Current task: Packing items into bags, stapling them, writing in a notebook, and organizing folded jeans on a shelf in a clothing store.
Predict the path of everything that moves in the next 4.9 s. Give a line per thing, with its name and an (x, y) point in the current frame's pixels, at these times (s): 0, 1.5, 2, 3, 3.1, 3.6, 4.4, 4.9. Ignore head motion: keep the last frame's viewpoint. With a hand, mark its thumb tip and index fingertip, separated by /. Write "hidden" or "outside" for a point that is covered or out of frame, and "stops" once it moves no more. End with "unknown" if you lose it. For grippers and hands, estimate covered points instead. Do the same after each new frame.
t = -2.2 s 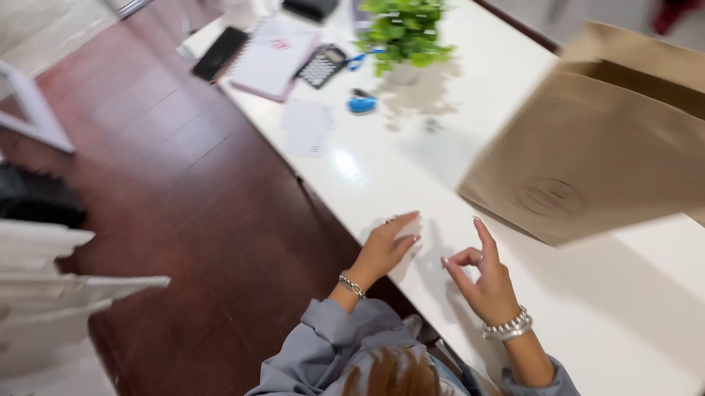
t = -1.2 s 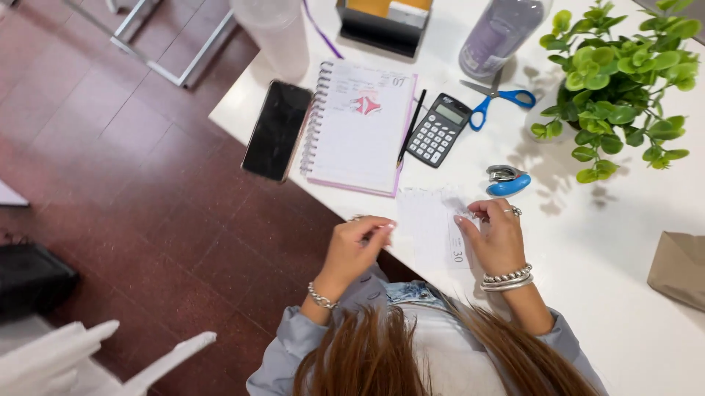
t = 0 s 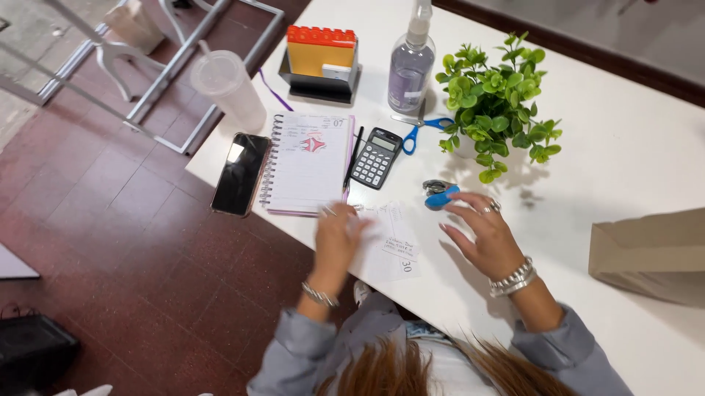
brown paper bag with logo: (652, 256) (652, 256) (652, 256) (652, 256) (652, 256) (652, 256) (652, 256) outside
pink and white stickers: (313, 143) (513, 219) outside outside outside outside hidden hidden
left hand: (371, 222)/(358, 216) (518, 244)/(513, 198) (679, 326)/(660, 264) outside outside outside outside outside
right hand: (446, 224)/(445, 207) (533, 219)/(524, 226) outside outside outside outside outside outside

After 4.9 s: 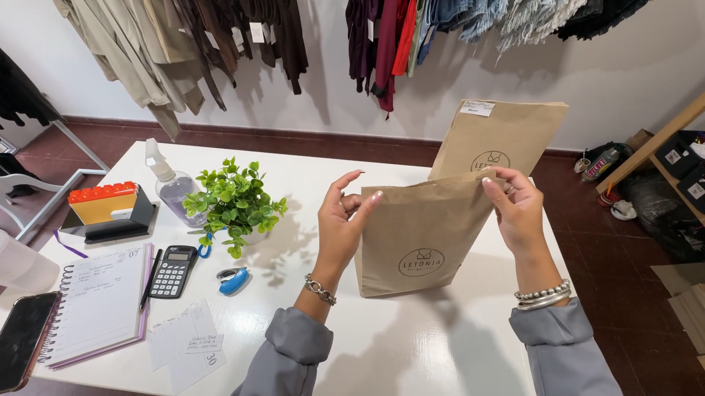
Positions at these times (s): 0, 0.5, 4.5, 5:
brown paper bag with logo: (422, 234) (412, 250) (427, 260) (427, 260)
left hand: (375, 201)/(357, 176) (381, 217)/(379, 198) unknown
right hand: (488, 183)/(489, 171) (470, 209)/(469, 196) (281, 302)/(293, 242) (236, 301)/(245, 277)

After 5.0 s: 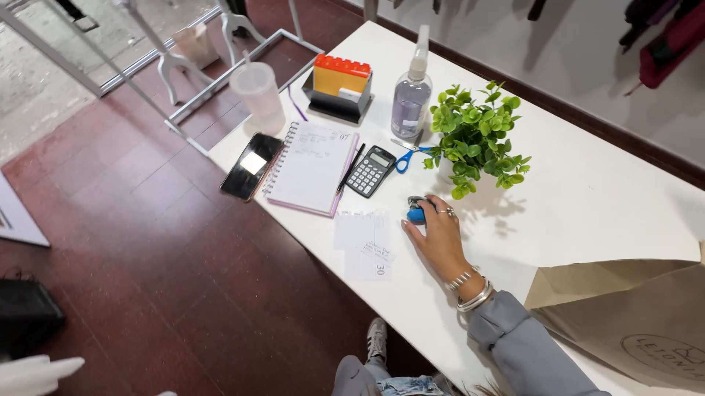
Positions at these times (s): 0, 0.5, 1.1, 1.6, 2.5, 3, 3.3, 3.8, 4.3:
brown paper bag with logo: (630, 319) (630, 319) (630, 319) (630, 319) (630, 319) (630, 319) (687, 317) (673, 328) (656, 329)
small handwritten paper label: (377, 252) (377, 252) (377, 252) (371, 248) (386, 232) (692, 288) (699, 280) (683, 274) (674, 272)
small blue stapler: (418, 210) (503, 283) outside (539, 335) (607, 376) outside outside outside outside
right hand: (405, 223)/(419, 205) (476, 293)/(495, 275) (646, 368)/outside (517, 356)/(534, 322) (562, 387)/(590, 363) outside/(655, 385) outside outside (681, 323)/(704, 262)

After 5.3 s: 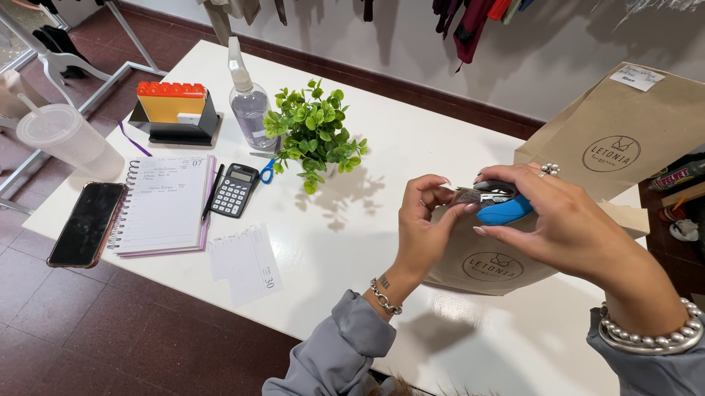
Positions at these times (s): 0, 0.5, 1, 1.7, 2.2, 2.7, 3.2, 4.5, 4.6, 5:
brown paper bag with logo: (496, 247) (490, 243) (503, 237) (502, 240) (494, 249) (487, 252) (489, 253) (504, 256) stops
small handwritten paper label: (467, 198) (479, 198) (490, 202) (490, 208) (469, 204) (466, 201) (463, 206) hidden hidden hidden
small blue stapler: (501, 204) (516, 200) (552, 258) (536, 266) (505, 210) (494, 211) (492, 215) (476, 224) stops
left hand: (468, 208)/(444, 183) (446, 191)/(469, 188) (457, 193)/(459, 182) (459, 200)/(459, 183) (454, 202)/(450, 178) (457, 206)/(442, 193) (454, 212)/(440, 189) (484, 259)/(473, 186) stops
right hand: (484, 235)/(481, 178) (492, 231)/(498, 170) (521, 276)/(528, 235) (503, 275)/(522, 231) (479, 241)/(485, 184) (478, 238)/(492, 198) (475, 240)/(488, 196) (463, 241)/(459, 204) (461, 240)/(458, 206) (453, 238)/(456, 205)

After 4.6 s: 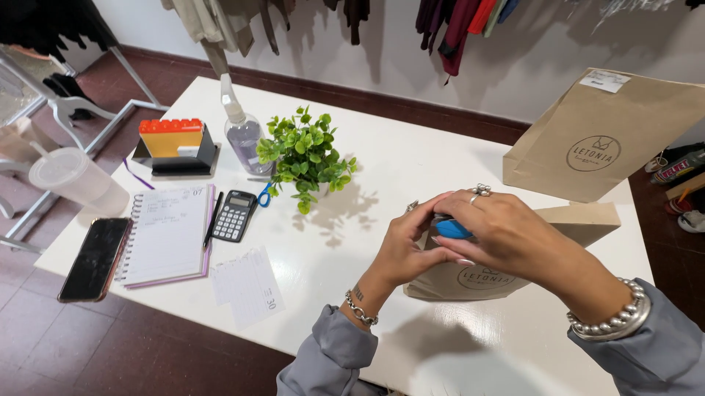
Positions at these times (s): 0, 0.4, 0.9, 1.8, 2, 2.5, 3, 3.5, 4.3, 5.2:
brown paper bag with logo: (496, 259) (502, 260) (503, 252) (588, 188) (571, 180) (597, 189) (620, 182) (620, 182) (620, 182) hidden
small handwritten paper label: hidden hidden (462, 218) (569, 132) (554, 119) (578, 137) (611, 129) (611, 129) hidden hidden
small blue stapler: (452, 227) (448, 226) (646, 174) outside outside (551, 306) (564, 295) (564, 295) (564, 295) hidden
left hand: (464, 258)/(450, 193) (461, 261)/(447, 193) (456, 231)/(451, 193) (578, 128)/(577, 110) (534, 214)/(497, 173) (525, 230)/(505, 206) (547, 263)/(527, 227) (518, 278)/(500, 240) (453, 334)/(433, 297) unknown
right hand: (444, 244)/(438, 212) (435, 243)/(435, 211) (626, 180)/(630, 142) outside outside (529, 311)/(539, 290) (557, 278)/(607, 255) (499, 324)/(537, 299) (518, 262)/(537, 259) unknown

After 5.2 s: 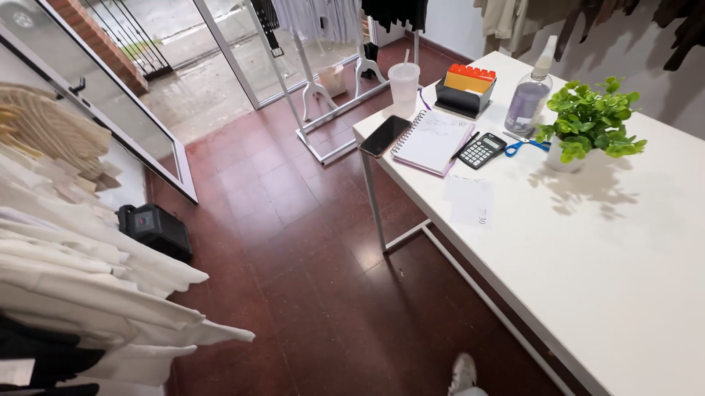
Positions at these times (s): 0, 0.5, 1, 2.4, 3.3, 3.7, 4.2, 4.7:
small blue stapler: hidden hidden (680, 251) (450, 81) (450, 89) stops
black pen: (465, 145) (465, 145) (465, 145) (465, 145) (461, 161) (508, 163) (511, 212) (487, 208)

